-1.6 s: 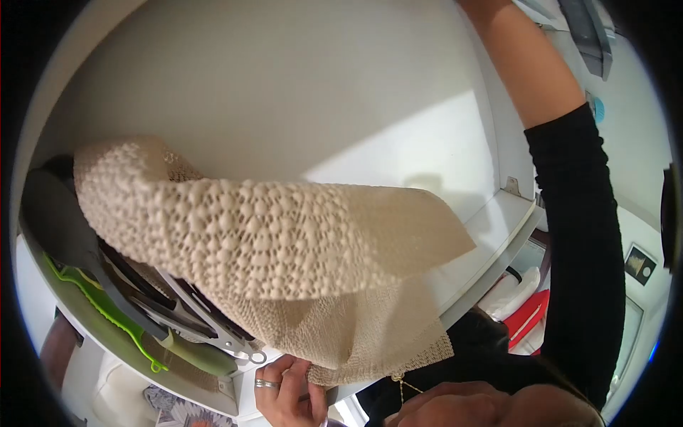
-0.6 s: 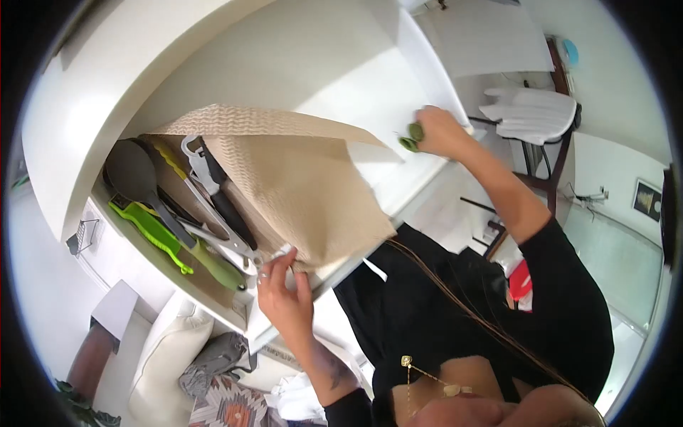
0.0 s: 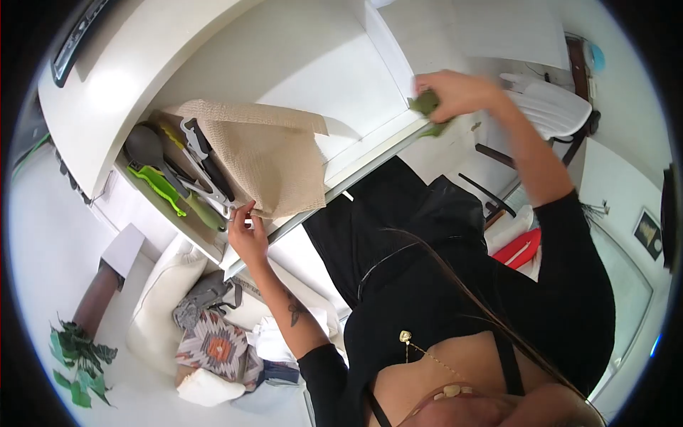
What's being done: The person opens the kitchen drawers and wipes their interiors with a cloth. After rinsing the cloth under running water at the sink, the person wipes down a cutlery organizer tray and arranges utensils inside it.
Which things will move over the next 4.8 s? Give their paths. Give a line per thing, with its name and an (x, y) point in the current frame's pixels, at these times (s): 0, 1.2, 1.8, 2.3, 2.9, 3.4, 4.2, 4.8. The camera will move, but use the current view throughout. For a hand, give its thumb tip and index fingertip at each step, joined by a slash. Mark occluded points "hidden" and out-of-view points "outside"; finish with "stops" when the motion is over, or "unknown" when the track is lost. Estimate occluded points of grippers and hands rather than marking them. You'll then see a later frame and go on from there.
olive green cloth: (429, 110) (470, 92) (358, 144) (331, 157) (322, 147) (248, 193) (241, 222) (274, 202)
beige mesh drawer liner: (261, 158) (271, 93) (259, 109) stops
yellow-tipped metal tongs: (195, 169) (195, 169) (195, 169) (195, 169) (195, 169) (190, 170) (199, 167) (232, 125)
gray spoon with green handle: (174, 181) (174, 181) (174, 181) (173, 182) (170, 175) (158, 194) (160, 190) (188, 155)
left hand: (253, 214)/(252, 204) (343, 141)/(325, 122) (223, 246)/(209, 238) (224, 224)/(205, 229) (218, 220)/(202, 227) (213, 229)/(209, 235) (211, 233)/(202, 234) (227, 202)/(218, 207)
right hand: (437, 122)/(423, 100) (475, 87)/(458, 85) (358, 144)/(343, 144) (323, 151)/(319, 146) (311, 147)/(302, 138) (245, 195)/(242, 182) (222, 218)/(224, 203) (252, 197)/(259, 177)

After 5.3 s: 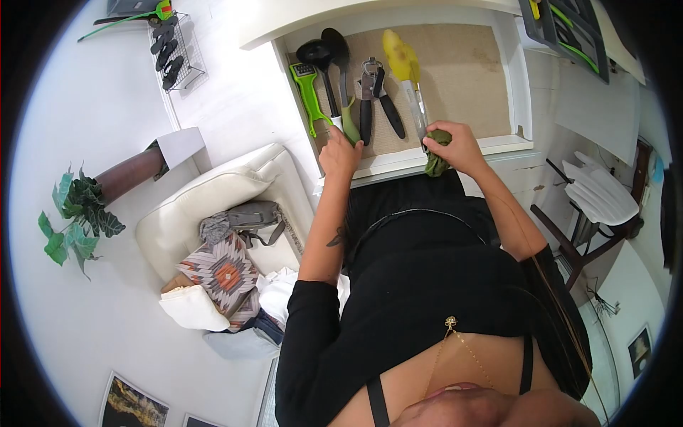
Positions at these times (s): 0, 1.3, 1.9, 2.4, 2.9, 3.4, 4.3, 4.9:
olive green cloth: (438, 152) (362, 161) (391, 120) (418, 61) hidden hidden (335, 27) (300, 27)
yellow-tipped metal tongs: (412, 85) (336, 103) (329, 101) stops
lime green peeler: (309, 97) (322, 127) (317, 123) (321, 133) stops
left hand: (361, 143)/(339, 140) (320, 139)/(316, 136) (325, 138)/(316, 130) (424, 77)/(404, 58) (360, 130)/(342, 116) (363, 136)/(349, 122) (361, 139)/(350, 128) (369, 147)/(359, 134)
right hand: (426, 141)/(430, 132) (354, 154)/(357, 146) (383, 93)/(376, 101) (420, 61)/(413, 46) (363, 20)/(360, 10) (337, 16)/(331, 9) (340, 20)/(329, 15) (306, 36)/(293, 33)

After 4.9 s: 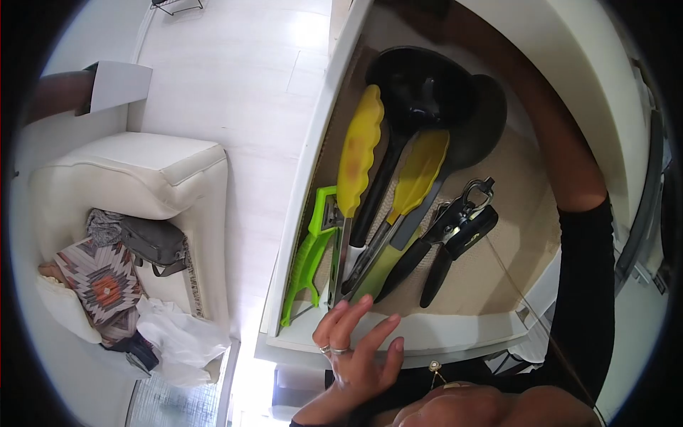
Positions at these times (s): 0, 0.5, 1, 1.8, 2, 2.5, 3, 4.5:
olive green cloth: (418, 15) (415, 20) (521, 69) (490, 58) (547, 122) (430, 11) (430, 19) (437, 24)
left hand: (395, 337)/(395, 317) (395, 334)/(393, 311) (398, 344)/(395, 322) (395, 342)/(395, 319) (398, 346)/(398, 323) (399, 346)/(398, 322) (403, 348)/(406, 326) (403, 346)/(404, 322)
right hand: (413, 39)/(394, 15) (416, 48)/(395, 23) (510, 83)/(509, 56) (493, 82)/(477, 57) (543, 129)/(532, 107) (414, 0)/outside outside (423, 18)/(399, 11)

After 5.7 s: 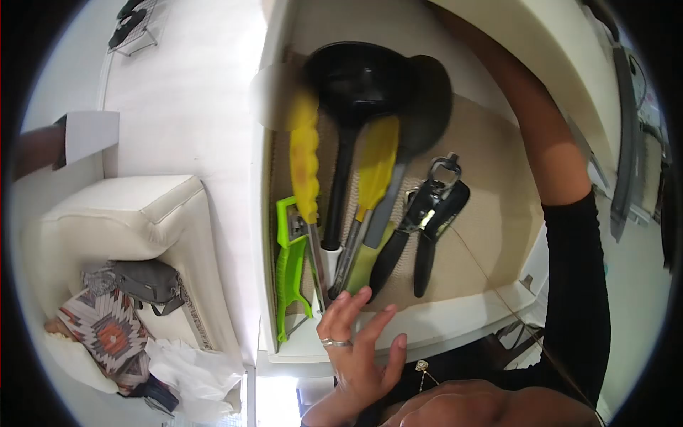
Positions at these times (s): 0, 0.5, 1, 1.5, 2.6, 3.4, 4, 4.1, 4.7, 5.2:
olive green cloth: hidden (550, 119) (340, 25) hidden (530, 302) (302, 378) (481, 314) (499, 303) (557, 257) (572, 194)
left hand: (399, 335)/(394, 310) (401, 334)/(394, 310) (400, 329)/(393, 308) (394, 331)/(389, 316) (252, 379)/(244, 366) (207, 335)/(207, 329) (198, 334)/(189, 324) (193, 361)/(172, 344) (539, 279)/(541, 265) (519, 280)/(517, 268)
right hand: (446, 14)/(431, 3) (547, 96)/(549, 87) (371, 51)/(333, 40) (535, 76)/(528, 55) (537, 297)/(538, 277) (309, 386)/(299, 374) (519, 315)/(521, 308) (540, 301)/(541, 295) (558, 259)/(555, 251) (558, 208)/(557, 202)

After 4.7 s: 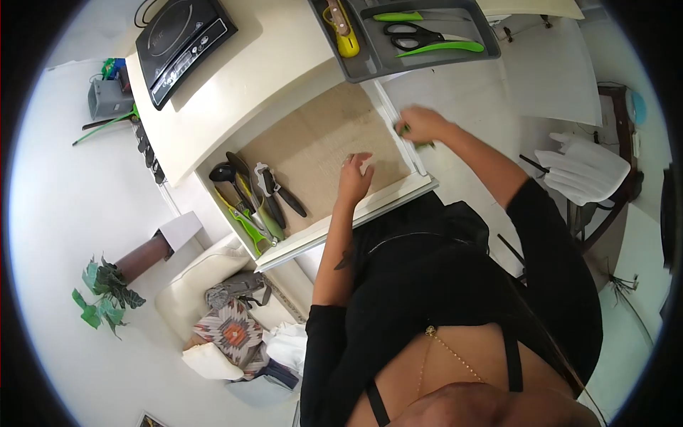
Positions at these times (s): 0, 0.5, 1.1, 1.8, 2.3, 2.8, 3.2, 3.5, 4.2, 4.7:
olive green cloth: (411, 133) (378, 83) (485, 161) (517, 126) (572, 33) outside hidden hidden hidden outside
left hand: (371, 167)/(368, 156) (351, 178)/(348, 171) (393, 176)/(394, 171) (396, 182)/(391, 175) (515, 8)/(513, 2) unknown
right hand: (408, 135)/(404, 131) (368, 106)/(368, 102) (476, 156)/(475, 154) (516, 127)/(509, 120) (585, 36)/(567, 21) unknown

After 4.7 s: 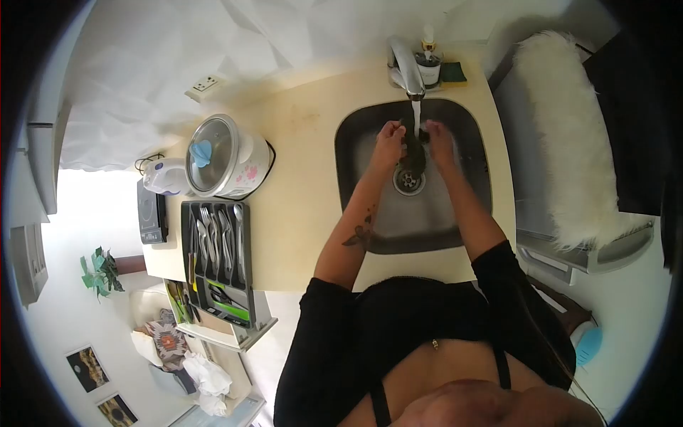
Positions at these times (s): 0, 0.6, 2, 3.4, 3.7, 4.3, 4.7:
olive green cloth: (412, 152) (412, 159) (408, 151) (448, 145) (420, 71) hidden hidden
left hand: (404, 128)/(408, 130) (390, 155)/(386, 147) (402, 160)/(396, 144) (415, 202)/(410, 205) (394, 208)/(393, 201) (420, 190)/(421, 174) (423, 192)/(421, 181)
right hand: (419, 127)/(422, 129) (435, 143)/(431, 120) (418, 150)/(415, 143) (453, 143)/(452, 132) (426, 88)/(430, 84) (420, 193)/(418, 185) (422, 179)/(420, 167)

